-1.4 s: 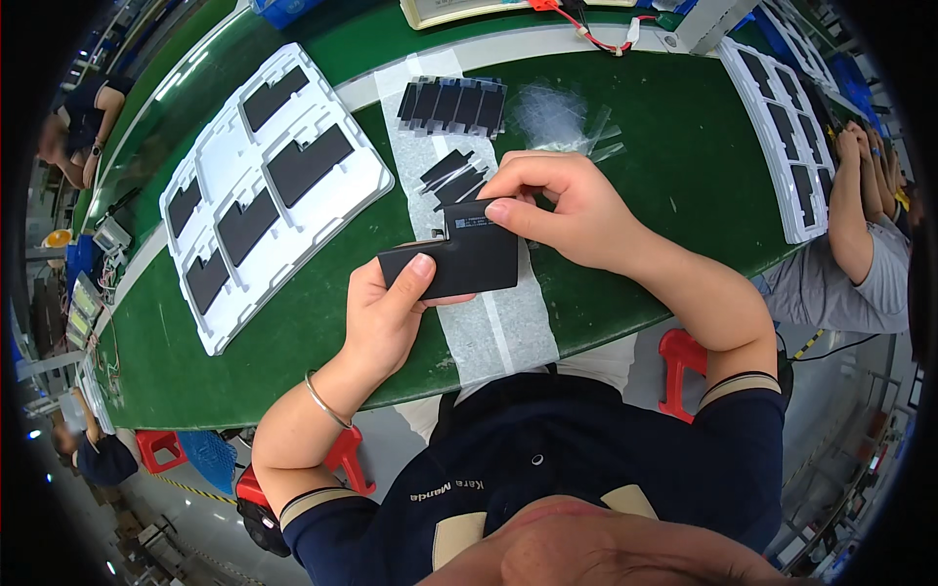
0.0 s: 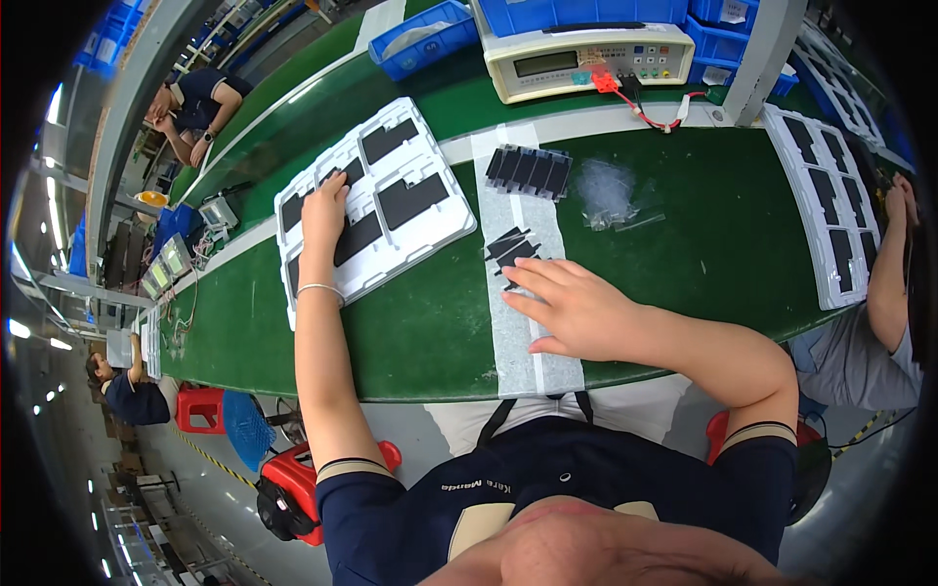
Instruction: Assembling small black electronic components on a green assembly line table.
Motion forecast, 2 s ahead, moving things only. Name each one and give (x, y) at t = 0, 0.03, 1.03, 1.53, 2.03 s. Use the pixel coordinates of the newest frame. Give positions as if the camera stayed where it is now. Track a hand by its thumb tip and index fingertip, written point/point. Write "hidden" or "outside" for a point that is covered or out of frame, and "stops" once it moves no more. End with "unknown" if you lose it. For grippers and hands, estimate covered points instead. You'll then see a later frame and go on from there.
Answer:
bunch of black adhesive strips: (513, 253) (513, 253) (512, 321) (509, 297) (517, 318)
left hand: (336, 185)/(333, 175) (338, 186)/(337, 173) (504, 302)/(523, 270) (500, 302)/(506, 272) (505, 316)/(508, 302)
right hand: (536, 349)/(513, 297) (536, 351)/(513, 299) (548, 329)/(537, 323) (537, 293)/(541, 269) (520, 313)/(533, 285)

